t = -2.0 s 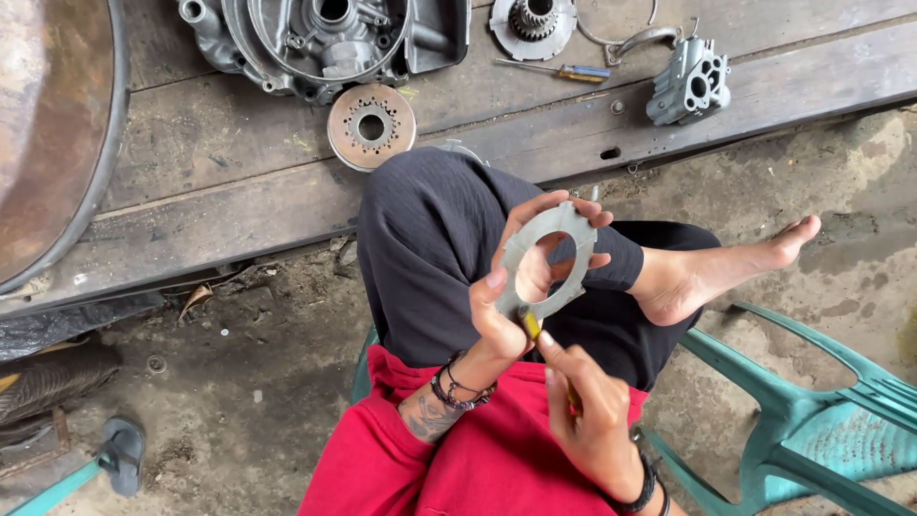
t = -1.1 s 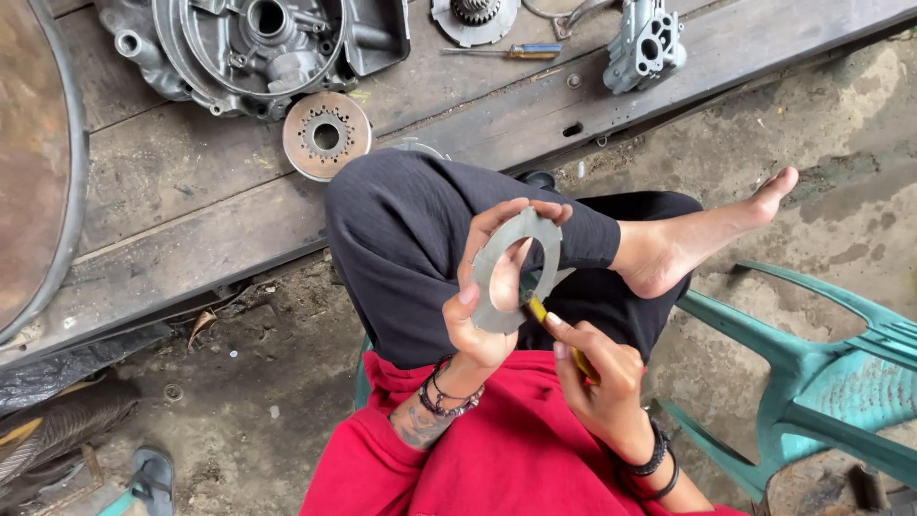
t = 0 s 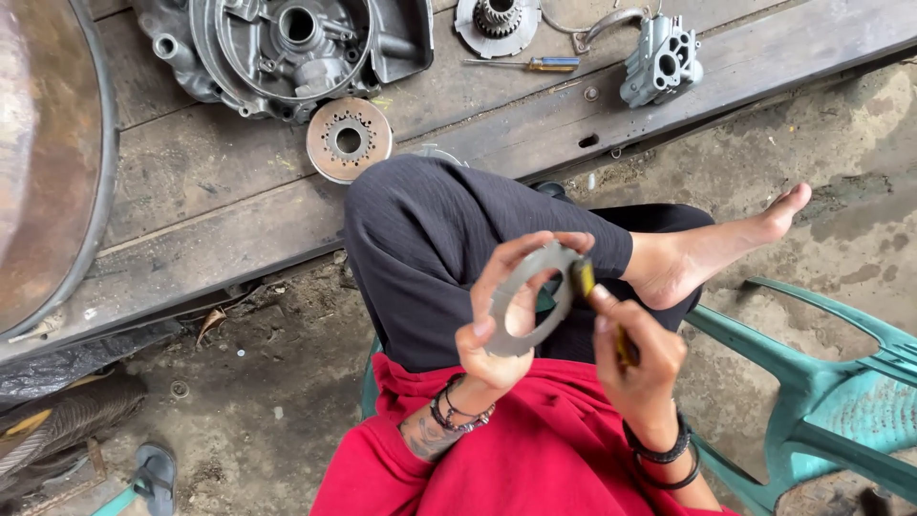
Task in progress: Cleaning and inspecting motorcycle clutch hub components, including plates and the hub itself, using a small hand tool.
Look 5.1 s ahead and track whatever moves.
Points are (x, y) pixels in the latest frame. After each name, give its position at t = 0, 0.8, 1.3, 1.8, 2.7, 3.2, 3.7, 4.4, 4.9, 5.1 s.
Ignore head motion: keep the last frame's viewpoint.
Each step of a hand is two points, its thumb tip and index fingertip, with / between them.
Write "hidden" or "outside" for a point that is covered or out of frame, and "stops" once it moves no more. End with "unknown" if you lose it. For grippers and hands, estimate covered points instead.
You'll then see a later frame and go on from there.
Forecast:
tabbed grey clutch plate ring: (533, 298) (533, 297) (463, 263) (527, 174) (597, 140) (589, 127) (552, 18) outside outside outside
tabbed grey clutch plate ring: (497, 23) (497, 23) (497, 23) (497, 23) (497, 23) (497, 23) (497, 23) (497, 23) (516, 47) (515, 50)
yellow-handled wire brush: (608, 315) (583, 296) (538, 309) (591, 200) (653, 176) (645, 157) (610, 53) outside outside outside
brownish steel disc with toothed centre: (348, 140) (348, 140) (348, 140) (348, 140) (349, 147) (345, 148) (336, 155) stops
left hand: (492, 330)/(550, 239) (492, 318)/(553, 228) (396, 253)/(455, 187) (346, 185)/(345, 162) (349, 190)/(343, 160) (342, 197)/(331, 173) (336, 197)/(334, 173) (534, 54)/outside (538, 88)/(499, 26) (534, 94)/(498, 31)
right hand: (601, 323)/(596, 305) (579, 307)/(565, 283) (496, 323)/(504, 280) (573, 182)/(578, 197) (642, 154)/(632, 156) (632, 136)/(624, 142) (592, 27)/(593, 45) outside outside outside

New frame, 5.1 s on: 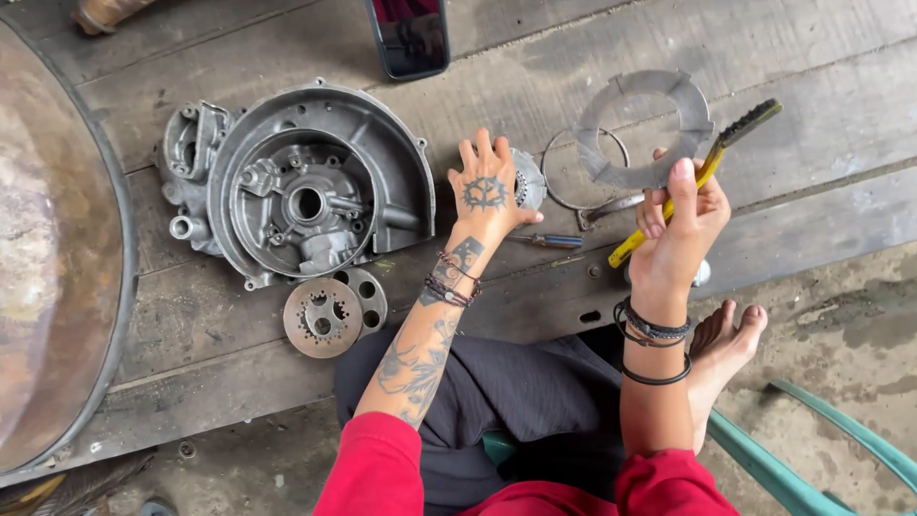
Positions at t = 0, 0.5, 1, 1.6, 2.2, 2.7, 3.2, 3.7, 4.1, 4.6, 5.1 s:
tabbed grey clutch plate ring: (643, 129) (644, 127) (525, 165) (476, 171) (466, 163) (469, 166) (466, 162) (463, 161) (467, 162) (468, 163) hidden
tabbed grey clutch plate ring: (514, 183) (511, 183) (423, 115) (239, 146) (235, 147) (236, 143) (246, 142) (256, 134) (273, 132) (438, 128) (515, 169)
yellow-handled wire brush: (691, 183) (691, 182) (590, 173) (537, 195) (523, 189) (518, 190) (494, 160) (491, 152) (493, 152) (585, 221) (581, 288)
left hand: (534, 217)/(498, 155) (529, 211)/(500, 152) (465, 141)/(395, 55) (201, 183)/(222, 86) (191, 178)/(219, 83) (192, 172)/(215, 77) (201, 171)/(223, 73) (236, 167)/(247, 69) (248, 173)/(255, 75) (487, 178)/(412, 73) (533, 186)/(509, 120)
right hand: (689, 160)/(667, 156) (688, 157)/(668, 152) (576, 174)/(568, 175) (534, 202)/(532, 204) (513, 210)/(533, 163) (499, 222)/(529, 179) (479, 225)/(506, 130) (477, 222)/(501, 134) (478, 223)/(503, 136) (563, 232)/(597, 194) (555, 280)/(557, 261)

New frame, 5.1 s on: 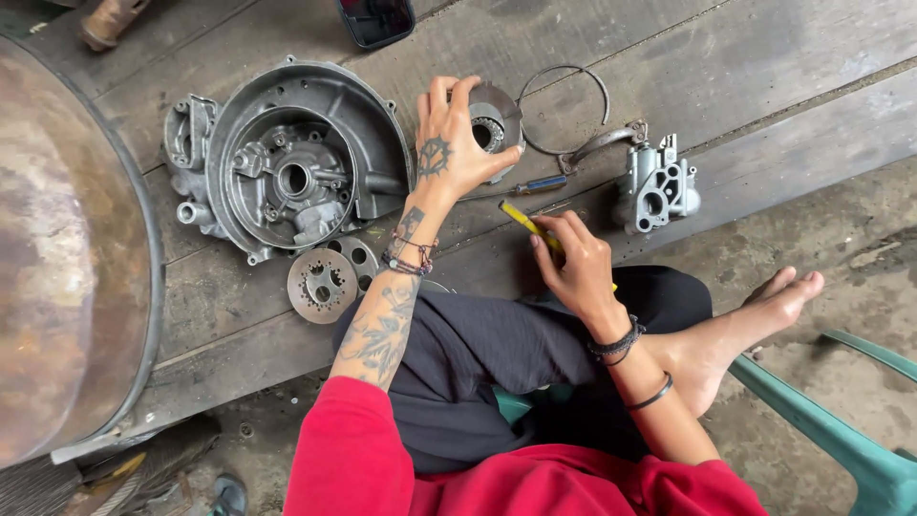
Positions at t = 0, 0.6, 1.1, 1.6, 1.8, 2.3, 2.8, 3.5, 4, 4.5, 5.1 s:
tabbed grey clutch plate ring: (484, 132) (489, 138) (488, 141) (488, 140) (488, 141) (485, 142) (492, 145) (499, 152) (502, 154) (515, 156) (516, 149)
yellow-handled wire brush: (550, 241) (561, 236) (556, 233) (555, 231) (554, 232) (543, 237) (510, 244) stops
small blue-handled screwdriver: (521, 188) (521, 188) (521, 188) (521, 188) (521, 188) (521, 188) (522, 195) (617, 166) (651, 107) (625, 104) (581, 99)
left hand: (512, 148)/(475, 83) (514, 162)/(486, 99) (509, 169)/(489, 104) (504, 173)/(495, 103) (503, 175)/(495, 104) (502, 174)/(493, 105) (515, 176)/(495, 119) (526, 180)/(499, 116) (527, 183)/(500, 123) (540, 182)/(507, 119) (538, 175)/(513, 122)
right hand: (538, 240)/(536, 220) (542, 243)/(541, 223) (538, 245)/(536, 225) (537, 245)/(535, 225) (537, 245)/(536, 226) (536, 242)/(531, 224) (530, 214)/(527, 194) (615, 168)/(613, 156) (672, 106)/(675, 96) (539, 118)/(528, 100) (528, 126)/(517, 111)

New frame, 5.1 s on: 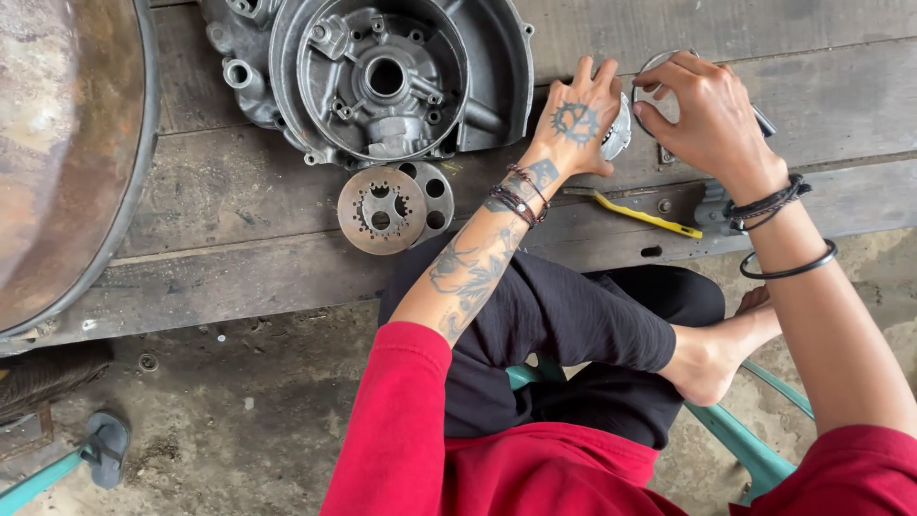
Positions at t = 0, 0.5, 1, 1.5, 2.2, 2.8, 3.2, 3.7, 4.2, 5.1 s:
tabbed grey clutch plate ring: (593, 125) (585, 118) (615, 143) (619, 160) (601, 172) (626, 145) (592, 90) (617, 91) (650, 105) (650, 105)
brownish steel disc with toothed centre: (381, 209) (381, 205) (381, 201) (374, 195) (598, 79) (577, 55) (580, 65) (605, 98) (652, 155) (622, 156)
clutch hub with splined gear: hidden (588, 114) (619, 139) (620, 156) (631, 163) stops
left hand: (603, 158)/(605, 95) (441, 164)/(429, 127) (379, 251)/(385, 214) (385, 182)/(383, 179) (580, 61)/(585, 48) (542, 41)/(554, 32) (550, 43)/(563, 34) (584, 64)/(597, 46) (655, 120)/(660, 100) (577, 150)/(597, 124)
right hand: (646, 104)/(642, 85) (589, 131)/(592, 86) (613, 152)/(633, 118) (624, 205)/(621, 104) (617, 216)/(597, 129) (627, 195)/(632, 97) (591, 144)/(629, 42) (631, 124)/(647, 27) (700, 177)/(717, 139) (606, 209)/(679, 146)

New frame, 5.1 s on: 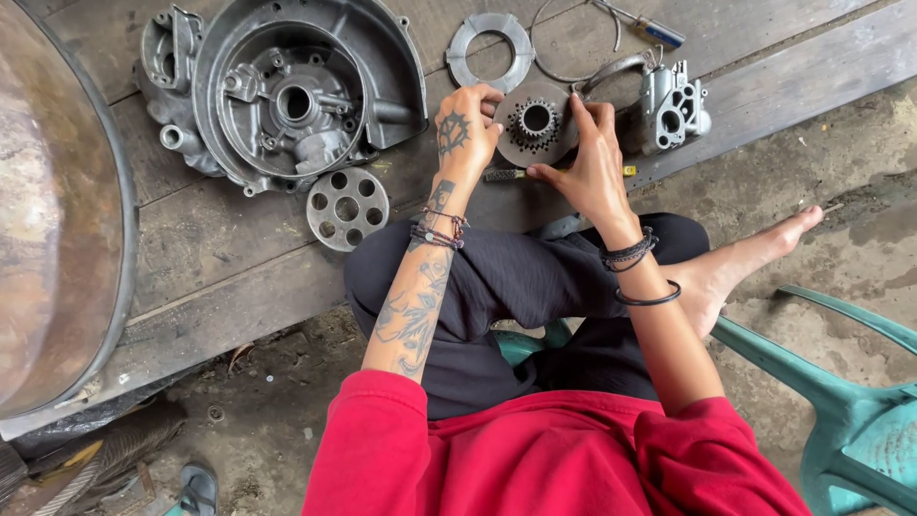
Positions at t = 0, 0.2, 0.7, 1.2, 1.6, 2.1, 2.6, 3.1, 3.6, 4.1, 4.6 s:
left hand: (492, 131)/(500, 103) (491, 129)/(498, 102) (492, 129)/(498, 105) (494, 127)/(499, 101) (493, 126)/(501, 100) (490, 126)/(504, 100) (489, 122)/(502, 98) (493, 125)/(496, 110) (493, 129)/(489, 109) (484, 115)/(487, 118) (492, 124)/(490, 109)
right hand: (533, 174)/(575, 97) (532, 172)/(571, 94) (539, 170)/(567, 92) (536, 174)/(567, 96) (531, 173)/(569, 102) (524, 175)/(573, 112) (524, 173)/(571, 117) (533, 172)/(568, 107) (536, 173)/(567, 106) (536, 171)/(561, 109) (542, 170)/(571, 112)

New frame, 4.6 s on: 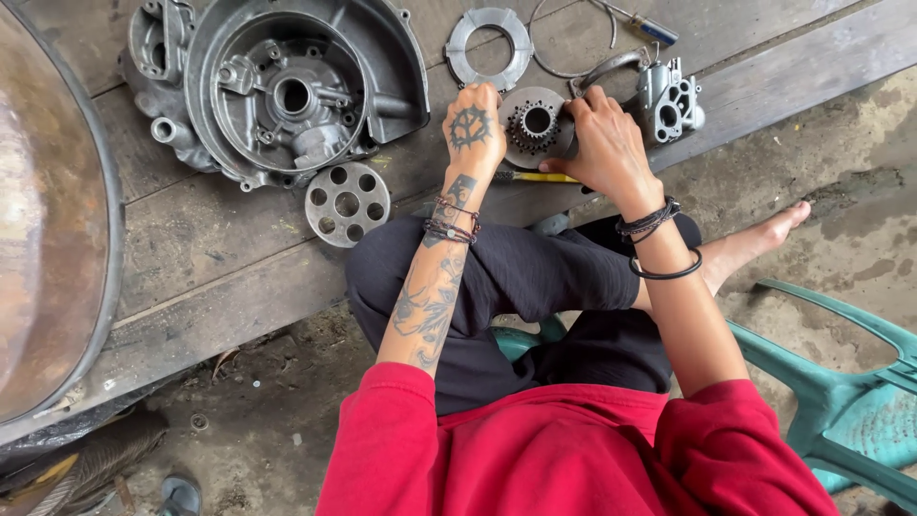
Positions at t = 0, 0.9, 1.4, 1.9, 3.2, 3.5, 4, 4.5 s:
tabbed grey clutch plate ring: (489, 49) (495, 57) (496, 52) (500, 46) (504, 64) (497, 69) (551, 71) (579, 85)
left hand: (495, 122)/(494, 107) (488, 94)/(494, 75) (486, 93)/(483, 76) (492, 83)/(492, 65) (506, 111)/(502, 102) (495, 99)/(496, 84) (510, 104)/(526, 88) (529, 86)/(537, 79)
right hand: (546, 167)/(575, 109) (543, 154)/(551, 112) (550, 161)/(552, 103) (550, 161)/(554, 106) (511, 74)/(506, 57) (514, 65)/(509, 30) (532, 162)/(562, 3) (564, 154)/(589, 21)

